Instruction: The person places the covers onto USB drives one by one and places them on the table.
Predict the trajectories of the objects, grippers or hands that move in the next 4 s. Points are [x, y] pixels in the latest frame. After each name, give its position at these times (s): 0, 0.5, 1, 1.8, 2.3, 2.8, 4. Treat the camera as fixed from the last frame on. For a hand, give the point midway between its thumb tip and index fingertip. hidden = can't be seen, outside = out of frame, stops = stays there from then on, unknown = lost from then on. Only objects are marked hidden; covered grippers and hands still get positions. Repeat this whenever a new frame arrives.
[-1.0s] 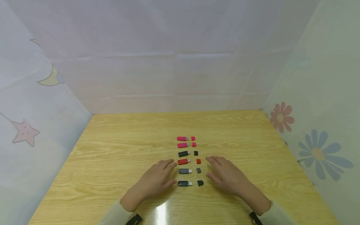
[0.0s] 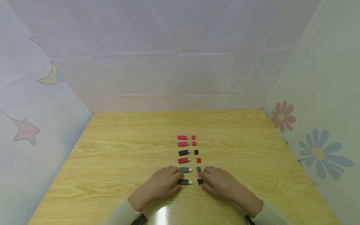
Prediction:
rounded black USB drive: [184, 182] [184, 181] [184, 181] [184, 168] [183, 164] [183, 163] [186, 165]
rounded black USB cap: [200, 182] [200, 182] [200, 179] [202, 165] [200, 163] [198, 162] [197, 164]
left hand: [185, 183] [186, 183] [185, 183] [186, 169] [185, 164] [186, 164] [188, 165]
right hand: [204, 182] [205, 183] [204, 182] [205, 168] [203, 163] [201, 163] [200, 165]

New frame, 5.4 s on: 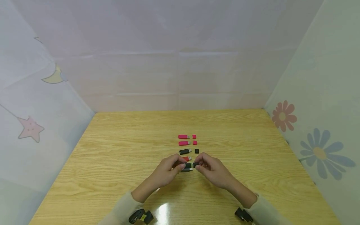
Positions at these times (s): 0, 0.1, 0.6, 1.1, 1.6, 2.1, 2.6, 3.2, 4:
rounded black USB drive: [187, 166] [188, 166] [189, 166] [189, 166] [189, 166] [190, 168] [190, 171] [190, 176] [190, 180]
rounded black USB cap: [195, 165] [195, 165] [195, 165] [195, 166] [195, 166] [196, 167] [196, 170] [197, 176] [197, 179]
left hand: [190, 166] [190, 166] [191, 166] [192, 166] [192, 167] [192, 168] [191, 173] [191, 178] [191, 183]
right hand: [199, 166] [199, 166] [199, 167] [198, 167] [198, 167] [198, 171] [199, 173] [199, 179] [200, 183]

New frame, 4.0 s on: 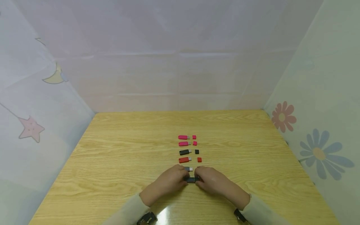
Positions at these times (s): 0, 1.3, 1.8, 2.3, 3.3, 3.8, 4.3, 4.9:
gray USB drive: [187, 169] [187, 169] [187, 169] [186, 169] [186, 166] [185, 159] [184, 153] [184, 151]
gray USB cap: hidden [199, 168] [199, 168] [200, 168] [201, 161] [203, 151] stops
left hand: [191, 183] [189, 172] [189, 171] [188, 171] [189, 168] [189, 161] [187, 154] [186, 151]
right hand: [199, 183] [204, 169] [203, 171] [203, 171] [203, 165] [205, 154] [205, 151] [204, 151]

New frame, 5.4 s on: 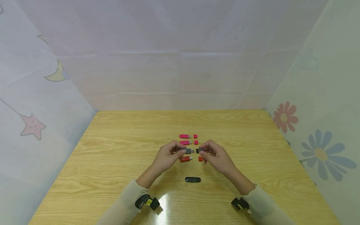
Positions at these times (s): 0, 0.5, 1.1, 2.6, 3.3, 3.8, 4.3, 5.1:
gray USB drive: [188, 151] [189, 151] [189, 153] [190, 154] [191, 154] [191, 154] [190, 154] [191, 161]
gray USB cap: [201, 150] [199, 151] [198, 152] [197, 154] [197, 154] [197, 154] [197, 154] [198, 161]
left hand: [190, 151] [191, 151] [191, 152] [192, 154] [193, 155] [194, 155] [194, 155] [193, 162]
right hand: [203, 151] [202, 152] [200, 153] [200, 154] [200, 156] [199, 156] [200, 155] [200, 163]

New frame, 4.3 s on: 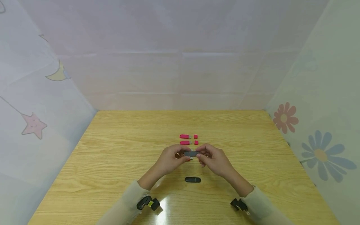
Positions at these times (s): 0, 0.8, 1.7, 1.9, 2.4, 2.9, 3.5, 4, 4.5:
gray USB drive: [190, 154] [191, 161] [191, 166] stops
gray USB cap: [197, 154] [198, 161] [197, 166] stops
left hand: [194, 155] [193, 162] [192, 167] [192, 168] [192, 168] [191, 163] [188, 161] [188, 161] [190, 159]
right hand: [200, 155] [200, 163] [200, 168] [200, 169] [201, 169] [204, 164] [204, 162] [204, 162] [204, 159]

